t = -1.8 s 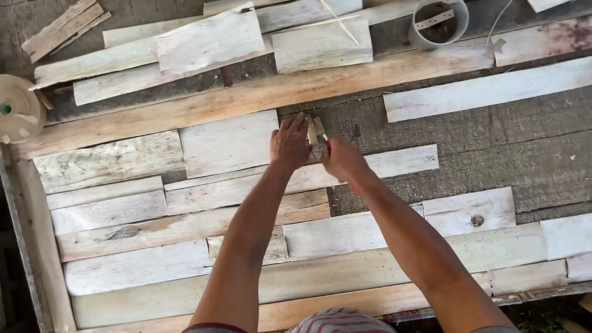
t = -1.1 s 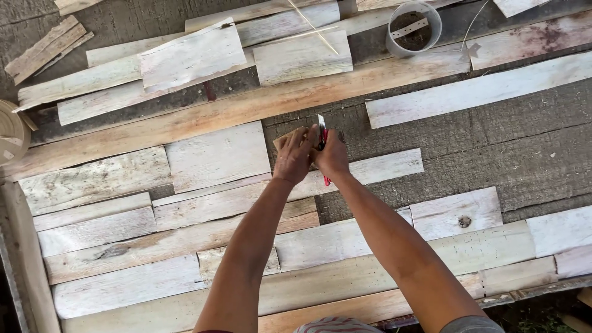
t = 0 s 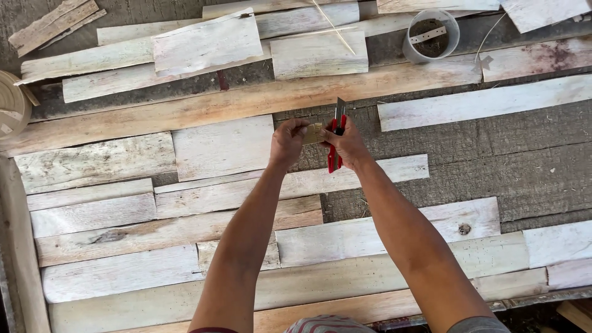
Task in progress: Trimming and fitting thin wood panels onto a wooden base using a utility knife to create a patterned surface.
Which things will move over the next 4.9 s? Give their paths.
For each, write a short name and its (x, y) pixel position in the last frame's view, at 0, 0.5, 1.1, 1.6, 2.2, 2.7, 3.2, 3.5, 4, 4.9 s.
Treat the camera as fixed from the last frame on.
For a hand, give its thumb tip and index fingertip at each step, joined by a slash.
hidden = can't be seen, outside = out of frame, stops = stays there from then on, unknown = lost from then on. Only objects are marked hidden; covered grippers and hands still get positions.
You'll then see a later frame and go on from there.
red utility knife: (338, 134) (340, 136) (337, 134) (339, 138) (335, 141) (331, 138) (324, 132) stops
left hand: (307, 129)/(309, 124) (311, 130)/(315, 125) (314, 139)/(315, 134) (309, 133)/(312, 129) (309, 134)/(310, 126) (310, 127)/(312, 117) (312, 134)/(314, 116) (311, 136)/(318, 118) (305, 142)/(317, 115) (314, 132)/(314, 118)
right hand: (320, 129)/(330, 123) (324, 131)/(332, 126) (319, 144)/(330, 135) (321, 135)/(331, 129) (319, 132)/(329, 130) (328, 145)/(331, 142) (321, 145)/(328, 138) (320, 148)/(327, 134) (323, 154)/(329, 137) (325, 152)/(329, 134)

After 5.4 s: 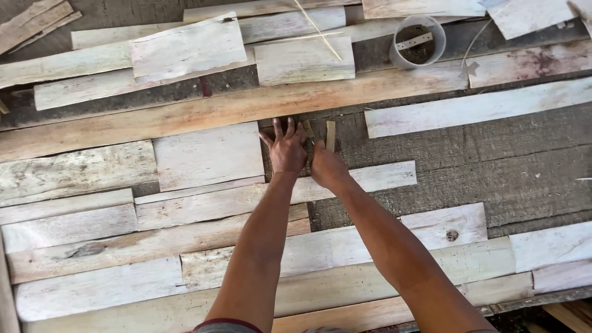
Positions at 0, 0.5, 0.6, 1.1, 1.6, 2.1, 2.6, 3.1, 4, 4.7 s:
red utility knife: (313, 142) (313, 143) (311, 137) (310, 135) (312, 140) (312, 140) (316, 152) (345, 146) (349, 64) (307, 136)
small rectangular tan veneer piece: (302, 134) (301, 136) (300, 135) (302, 135) (302, 136) (303, 135) (302, 138) (284, 140) (294, 142) (288, 150)
narrow tan veneer strip: (331, 135) (331, 135) (331, 135) (331, 135) (331, 135) (331, 135) (331, 135) (331, 135) (343, 45) (335, 50)
short tan veneer offcut: hidden hidden hidden hidden (311, 129) (311, 129) (311, 129) (317, 131) (330, 58) (321, 62)
left hand: (299, 141)/(301, 124) (297, 144)/(302, 125) (297, 143)/(302, 123) (298, 145)/(303, 125) (298, 149)/(303, 123) (300, 143)/(302, 124) (299, 149)/(303, 126) (306, 133)/(313, 123) (321, 52)/(322, 49) (272, 150)/(269, 134)
right hand: (317, 164)/(318, 155) (316, 161)/(320, 147) (314, 155)/(317, 142) (312, 152)/(314, 141) (313, 156)/(315, 150) (315, 161)/(318, 146) (314, 169)/(317, 162) (330, 142)/(343, 136) (331, 46)/(348, 49) (300, 143)/(304, 135)

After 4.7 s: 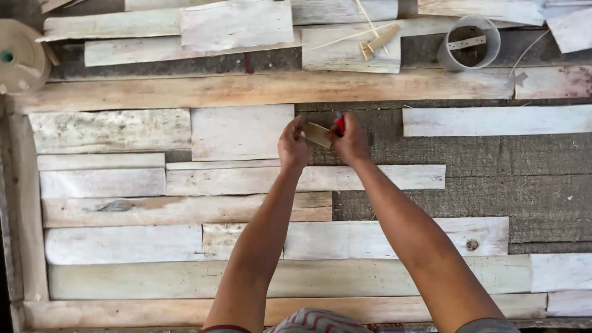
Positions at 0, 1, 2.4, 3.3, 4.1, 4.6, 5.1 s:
red utility knife: (339, 124) (357, 147) (341, 148) (346, 161) (326, 171) (237, 185) (200, 175)
small rectangular tan veneer piece: (318, 135) (327, 130) (325, 130) (329, 135) (301, 147) (211, 176) (177, 164)
left hand: (302, 133)/(301, 117) (315, 128)/(327, 104) (324, 146)/(325, 118) (326, 145)/(325, 118) (310, 160)/(282, 126) (202, 182)/(196, 171) (168, 173)/(164, 161)
right hand: (331, 129)/(337, 122) (339, 146)/(349, 137) (329, 132)/(334, 132) (337, 148)/(341, 147) (308, 159)/(313, 158) (219, 181)/(227, 174) (185, 170)/(197, 162)

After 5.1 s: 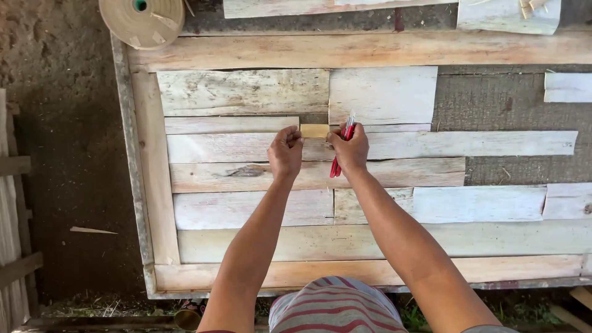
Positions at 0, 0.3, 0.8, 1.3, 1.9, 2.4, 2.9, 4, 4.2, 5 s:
red utility knife: (344, 142) (344, 136) (343, 136) (342, 136) (342, 136) (345, 136) (345, 133) (341, 125) (398, 134) (391, 127)
left hand: (301, 140)/(296, 128) (300, 137)/(295, 125) (300, 136)/(295, 125) (297, 134)/(291, 126) (298, 132)/(291, 123) (301, 132)/(293, 124) (307, 133)/(302, 112) (303, 131)/(303, 121) stops
right hand: (329, 136)/(339, 128) (326, 133)/(337, 125) (329, 131)/(338, 125) (327, 131)/(337, 125) (327, 129)/(337, 124) (330, 130)/(339, 124) (330, 126)/(336, 122) (344, 131)/(348, 131) stops

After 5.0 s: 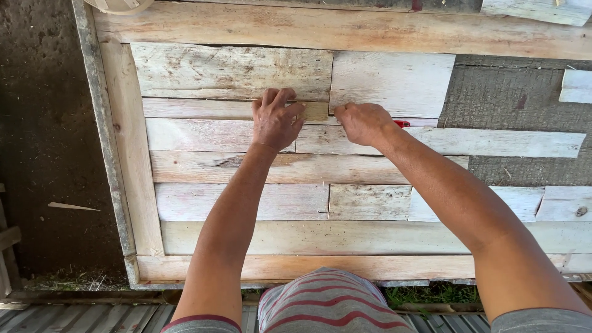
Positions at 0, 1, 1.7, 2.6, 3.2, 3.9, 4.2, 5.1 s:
red utility knife: (396, 123) (398, 125) (390, 163) (535, 144) (541, 150) (552, 134) (530, 123) outside
small rectangular tan veneer piece: (314, 111) (313, 112) (370, 144) (522, 120) (527, 98) (504, 112) (519, 114) (516, 102)
left hand: (300, 120)/(301, 113) (299, 121)/(302, 105) (372, 153)/(357, 123) (506, 128)/(499, 99) (511, 104)/(523, 76) (489, 103)/(501, 100) (495, 101)/(506, 97) (508, 56)/(536, 34)
right hand: (347, 120)/(344, 123) (348, 121)/(346, 122) (395, 169)/(396, 170) (532, 155)/(533, 156) (531, 130)/(516, 129) (551, 115)/(538, 123) (523, 109)/(521, 108) (556, 0)/outside

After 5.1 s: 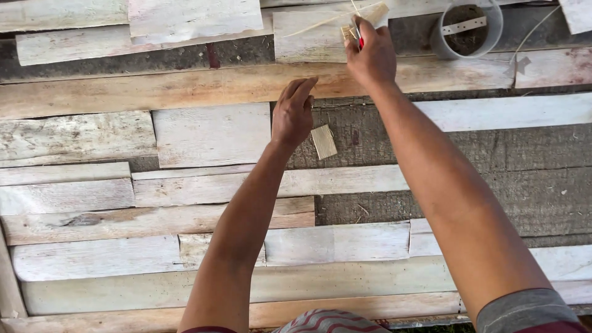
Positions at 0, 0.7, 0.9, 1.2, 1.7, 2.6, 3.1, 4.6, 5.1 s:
red utility knife: (359, 39) (361, 118) (340, 157) (340, 155) (340, 153) (350, 164) (343, 153) stops
narrow tan veneer strip: (372, 15) (344, 100) (329, 138) (329, 136) (328, 135) (327, 142) stops
left hand: (305, 98)/(316, 78) (318, 151)/(311, 127) (308, 145)/(307, 129) (311, 143)/(311, 126) (313, 145)/(317, 125) (326, 162)/(321, 124) (323, 161)/(317, 124) (321, 161)/(321, 124) (324, 159)/(324, 124)
right hand: (349, 41)/(359, 14) (351, 123)/(355, 114) (337, 159)/(340, 149) (329, 165)/(337, 156) (330, 159)/(339, 153) (335, 161)/(336, 158) (328, 157)/(335, 151) (333, 159)/(332, 150) (333, 159)/(333, 151)

